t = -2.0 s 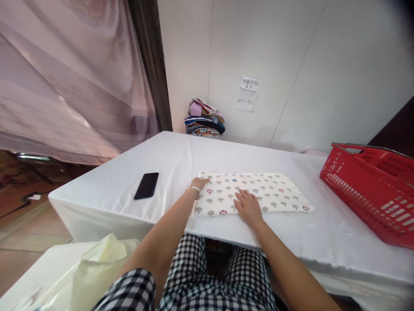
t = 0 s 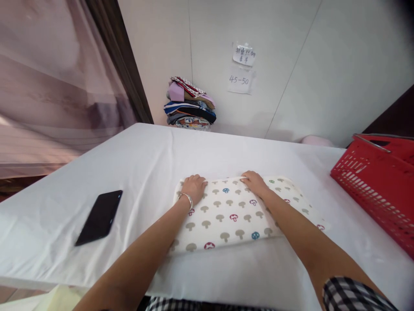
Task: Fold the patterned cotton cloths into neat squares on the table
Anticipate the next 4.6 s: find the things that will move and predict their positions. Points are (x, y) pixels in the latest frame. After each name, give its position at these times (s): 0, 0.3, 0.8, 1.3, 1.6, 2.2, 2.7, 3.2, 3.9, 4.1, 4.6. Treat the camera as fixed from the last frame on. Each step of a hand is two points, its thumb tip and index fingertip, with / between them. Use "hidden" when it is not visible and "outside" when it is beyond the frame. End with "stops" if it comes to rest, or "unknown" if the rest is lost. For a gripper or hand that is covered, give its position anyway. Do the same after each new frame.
white mushroom-patterned cloth: (239, 209) (240, 211) (248, 216) (248, 213) (245, 211) (240, 208) (241, 218) (246, 239) (251, 304) (255, 296) (249, 296)
left hand: (206, 182)/(204, 183) (204, 181)/(204, 182) (219, 190)/(220, 179) (230, 199)/(225, 185) (229, 199)/(226, 186) unknown
right hand: (242, 179)/(240, 179) (243, 178)/(242, 176) (248, 185)/(246, 175) (263, 187)/(264, 179) (267, 182)/(268, 175) (277, 184)/(280, 177) (292, 200)/(289, 193) (307, 213)/(302, 206) (256, 239)/(252, 220) (243, 244)/(242, 222) (244, 244)/(243, 222)

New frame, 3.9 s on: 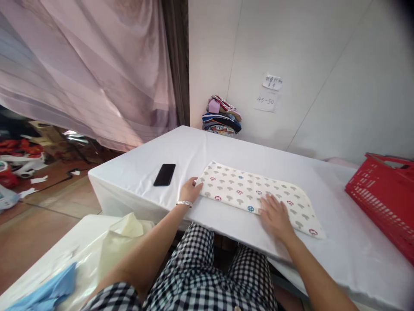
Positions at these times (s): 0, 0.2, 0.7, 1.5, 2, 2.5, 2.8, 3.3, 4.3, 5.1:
left hand: (201, 184)/(198, 179) (201, 184)/(200, 179) (201, 186)/(199, 181) (207, 171)/(205, 171) (214, 161)/(210, 164) (211, 162)/(210, 164) (216, 167)/(211, 163) (213, 164)/(209, 160) (222, 173)/(219, 166) (208, 178)/(203, 179)
right hand: (263, 211)/(262, 200) (253, 213)/(253, 200) (254, 213)/(255, 201) (253, 214)/(254, 201) (253, 215)/(254, 202) (254, 215)/(254, 202) (253, 214)/(254, 201) (253, 213)/(254, 201) (253, 213)/(254, 201) (253, 197)/(254, 188)

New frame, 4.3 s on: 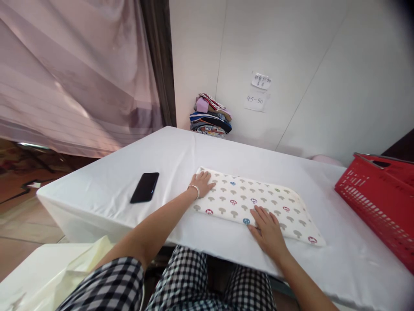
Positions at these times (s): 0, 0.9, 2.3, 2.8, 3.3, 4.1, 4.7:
white mushroom-patterned cloth: (255, 204) (248, 200) (278, 200) (279, 202) (256, 195) (243, 189) (245, 189)
left hand: (214, 180)/(211, 172) (199, 188)/(193, 189) (257, 222)/(269, 210) (256, 219)/(266, 205) (224, 181)/(224, 174) (221, 184)/(218, 176) (219, 188)/(222, 187)
right hand: (251, 225)/(250, 211) (250, 208)/(250, 196) (315, 209)/(300, 205) (310, 224)/(308, 210) (275, 239)/(271, 221) (281, 215)/(277, 206) (276, 207)/(266, 201)

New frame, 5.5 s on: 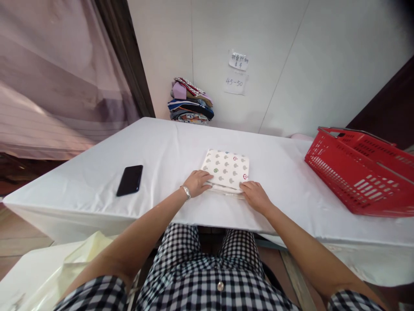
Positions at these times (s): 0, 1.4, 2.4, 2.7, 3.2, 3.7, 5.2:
left hand: (211, 185)/(214, 178) (214, 180)/(214, 180) (215, 189)/(218, 180) (219, 191)/(220, 186) (216, 190)/(216, 185) (227, 167)/(224, 168) (234, 150)/(231, 152)
right hand: (245, 192)/(239, 189) (249, 184)/(243, 181) (240, 193)/(234, 193) (243, 193)/(237, 191) (248, 168)/(245, 164) (244, 162)/(242, 159) (242, 161)/(246, 152)

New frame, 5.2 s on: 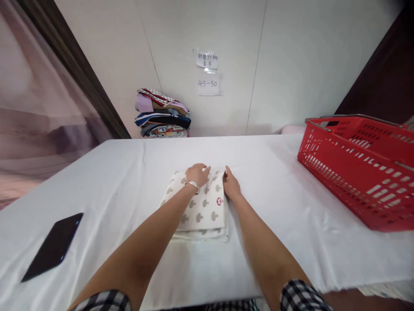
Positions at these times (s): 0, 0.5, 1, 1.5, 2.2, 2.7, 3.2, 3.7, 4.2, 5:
left hand: (208, 168)/(206, 169) (202, 173)/(197, 177) (192, 172)/(188, 176) (187, 171)/(184, 176) (179, 172)/(174, 179) unknown

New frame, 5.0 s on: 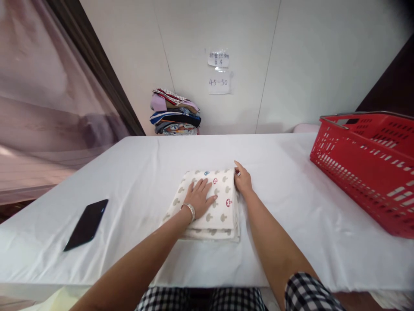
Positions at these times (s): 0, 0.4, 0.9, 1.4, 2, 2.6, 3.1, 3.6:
left hand: (215, 196)/(212, 183) (215, 195)/(212, 183) (216, 194)/(212, 183) (207, 190)/(205, 180) (198, 191)/(196, 180) (198, 191)/(196, 180) (198, 192)/(197, 181) (188, 194)/(186, 186)
right hand: (234, 173)/(234, 162) (238, 176)/(240, 164) (231, 175)/(235, 169) (229, 179)/(234, 172) (231, 188)/(239, 179) (228, 190)/(238, 180) (225, 193)/(231, 181) (227, 195)/(232, 186)

